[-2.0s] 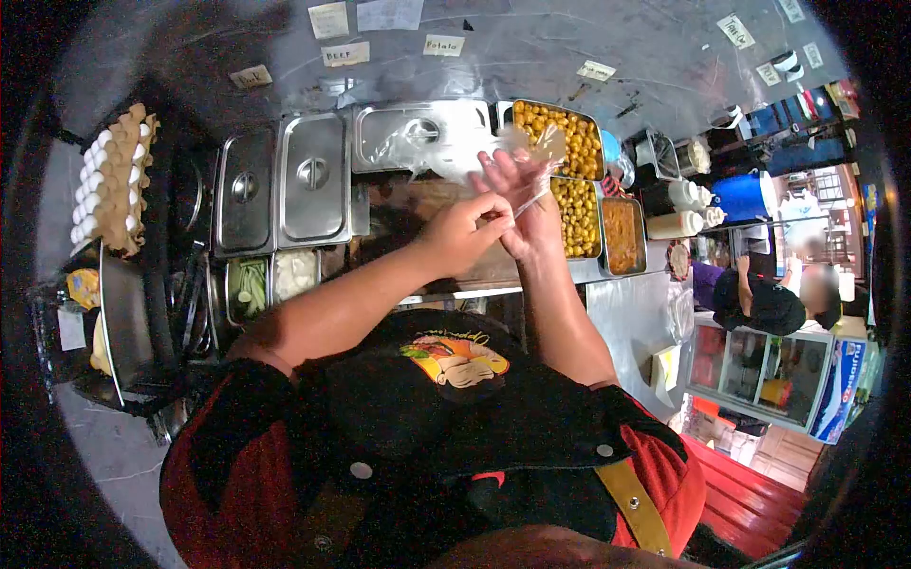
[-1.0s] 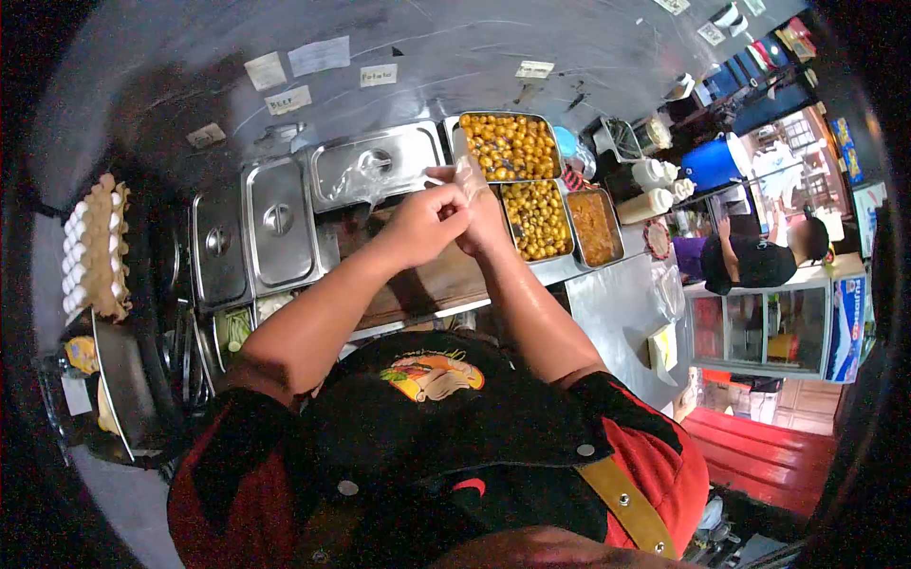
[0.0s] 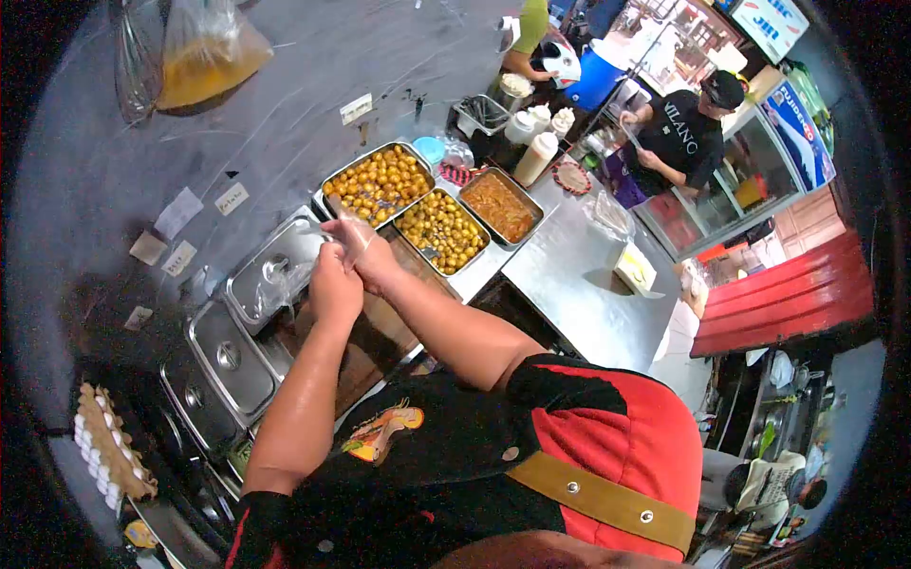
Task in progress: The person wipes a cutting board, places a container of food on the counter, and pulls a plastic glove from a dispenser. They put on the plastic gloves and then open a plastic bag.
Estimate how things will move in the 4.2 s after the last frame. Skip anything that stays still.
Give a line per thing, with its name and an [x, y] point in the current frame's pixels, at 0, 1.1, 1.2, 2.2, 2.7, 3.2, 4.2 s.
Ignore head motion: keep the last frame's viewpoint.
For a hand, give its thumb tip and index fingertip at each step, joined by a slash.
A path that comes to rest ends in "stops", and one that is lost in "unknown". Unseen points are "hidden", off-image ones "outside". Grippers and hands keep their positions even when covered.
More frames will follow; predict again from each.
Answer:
left hand: [350, 260]/[343, 253] [366, 262]/[356, 262] [360, 272]/[351, 267] [387, 263]/[390, 271] [374, 247]/[367, 246] [374, 241]/[368, 241] [392, 292]/[383, 292]
right hand: [343, 214]/[325, 224] [347, 270]/[352, 239] [356, 279]/[349, 239] [367, 213]/[378, 202] [365, 240]/[361, 209] [364, 246]/[367, 239] [348, 314]/[346, 302]

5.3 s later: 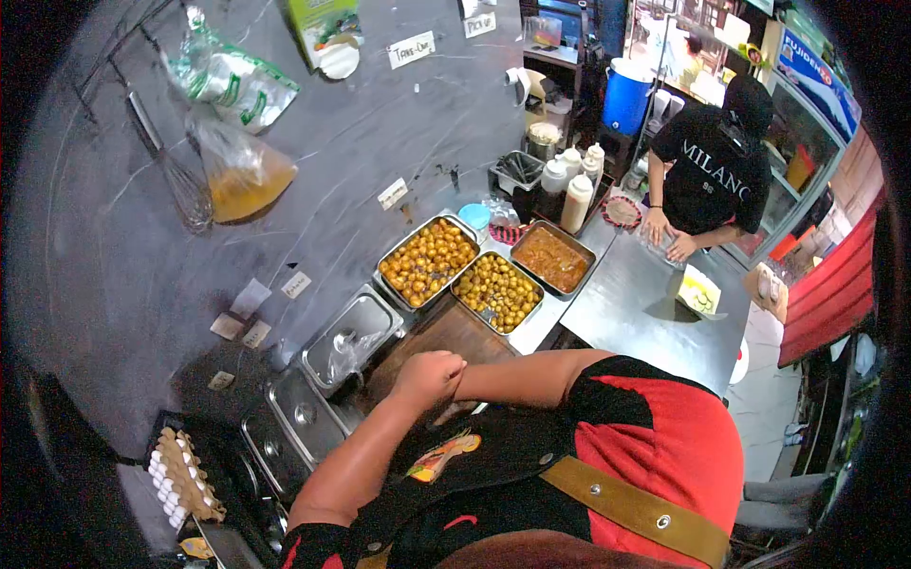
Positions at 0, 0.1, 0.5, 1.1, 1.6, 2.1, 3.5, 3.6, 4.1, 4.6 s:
left hand: [465, 366]/[455, 367] [475, 358]/[462, 359] [530, 299]/[511, 303] [524, 246]/[512, 246] [517, 217]/[508, 221] [526, 219]/[517, 229] [505, 324]/[498, 330] [489, 341]/[484, 347] [473, 401]/[467, 405] [374, 370]/[375, 386]
right hand: [412, 394]/[410, 385] [418, 390]/[416, 381] [466, 341]/[460, 334] [473, 211]/[477, 211] [463, 205]/[461, 200] [474, 200]/[464, 177] [558, 287]/[559, 296] [562, 298]/[562, 304] [553, 301]/[565, 289] [487, 323]/[502, 317]

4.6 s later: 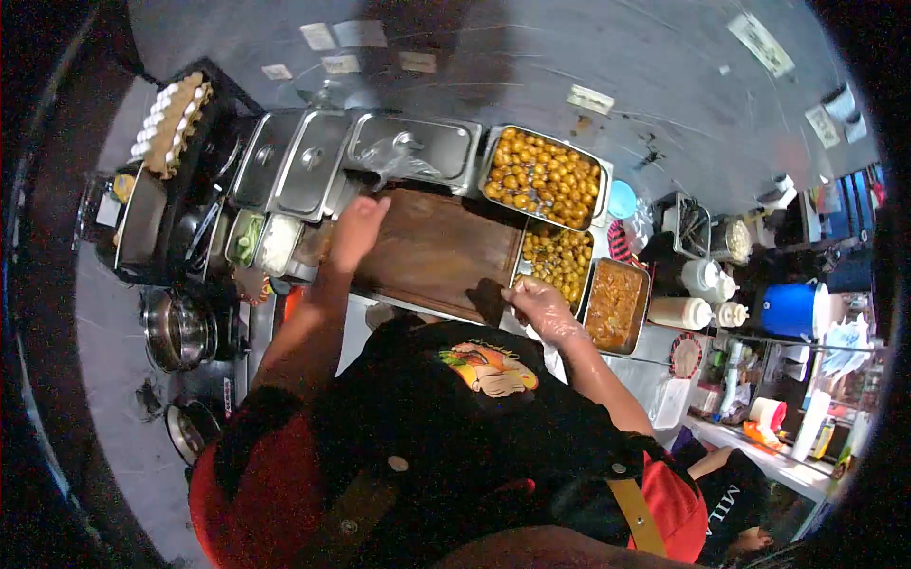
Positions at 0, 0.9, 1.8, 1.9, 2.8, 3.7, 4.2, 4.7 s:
clear plastic glove: [394, 158] [364, 210] [357, 313] [356, 314] [251, 350] [235, 363] [259, 366] [265, 382]
left hand: [389, 198]/[377, 208] [305, 219]/[302, 218] [300, 329]/[309, 330] [285, 331]/[298, 332] [207, 400]/[211, 396] [197, 399]/[205, 398] [206, 408]/[213, 408] [240, 414]/[237, 413]
right hand: [506, 289]/[521, 300] [341, 197]/[346, 199] [371, 311]/[375, 313] [372, 312]/[378, 313] [239, 361]/[245, 363] [223, 402]/[226, 397] [258, 389]/[264, 387] [231, 419]/[235, 414]

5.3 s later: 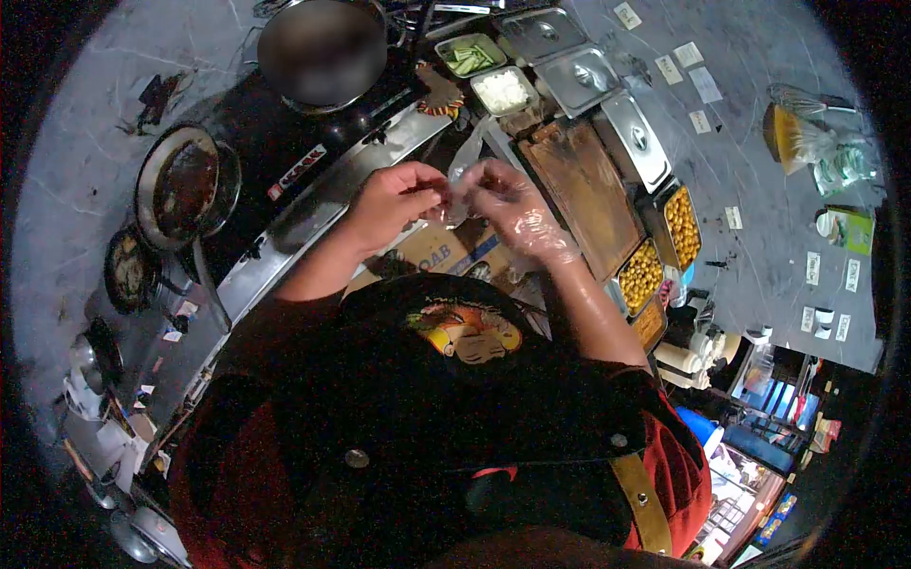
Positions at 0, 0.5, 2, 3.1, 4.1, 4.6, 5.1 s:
clear plastic glove: [455, 188] [455, 181] [489, 213] [507, 176] [505, 72] [513, 44] [523, 25]
left hand: [441, 191]/[444, 187] [443, 174]/[451, 174] [464, 202]/[469, 190] [477, 149]/[503, 168] [461, 59]/[514, 75] [499, 15]/[550, 45] [494, 3]/[545, 17]
right hand: [468, 189]/[468, 184] [460, 187]/[464, 188] [486, 197]/[474, 181] [606, 110]/[593, 114] [499, 112]/[513, 112] [509, 78]/[522, 77] [518, 65]/[531, 63]

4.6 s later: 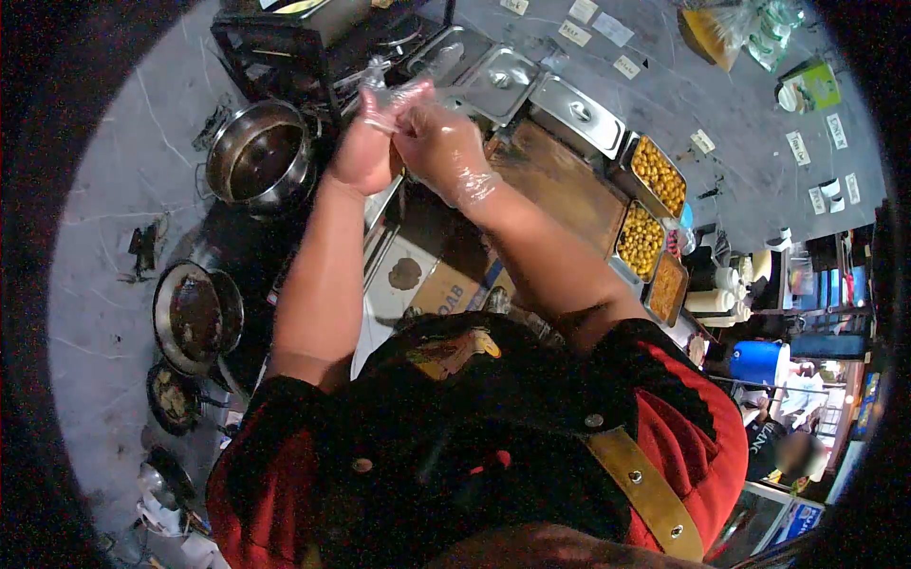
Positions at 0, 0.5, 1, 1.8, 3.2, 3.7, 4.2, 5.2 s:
clear plastic glove: [391, 100] [392, 78] [383, 45] [381, 47] [385, 54] [432, 21] [492, 12] [563, 52]
left hand: [366, 83]/[426, 81] [357, 74]/[410, 59] [341, 32]/[401, 16] [327, 36]/[385, 13] [395, 27]/[382, 30] outside outside [588, 73]/[581, 48]
right hand: [402, 131]/[413, 124] [405, 115]/[416, 108] [391, 91]/[402, 88] [405, 82]/[412, 76] [399, 87]/[397, 81] [474, 78]/[485, 63] [518, 67]/[514, 81] [594, 77]/[591, 59]

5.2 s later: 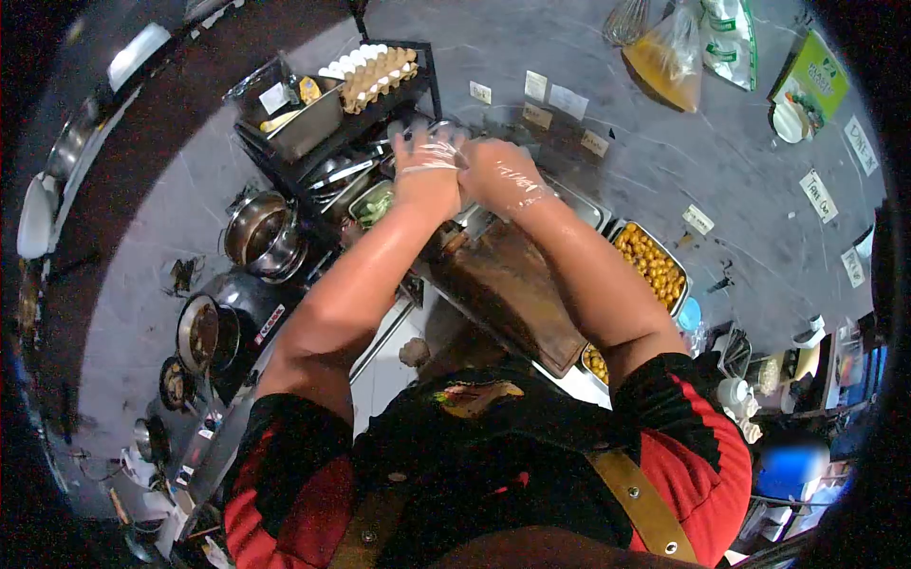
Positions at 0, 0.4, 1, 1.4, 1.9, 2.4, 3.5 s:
clear plastic glove: [428, 151] [426, 194] [429, 192] [431, 191] [434, 189] [435, 179] [434, 190]
left hand: [465, 166]/[462, 138] [463, 209]/[463, 181] [461, 208]/[460, 174] [462, 211]/[466, 173] [459, 196]/[444, 154] [472, 166]/[443, 139] [452, 161]/[442, 176]
right hand: [460, 169]/[466, 150] [451, 193]/[459, 181] [446, 216]/[449, 203] [443, 233]/[447, 212] [468, 197]/[474, 190] [460, 190]/[468, 202] [453, 210]/[460, 212]

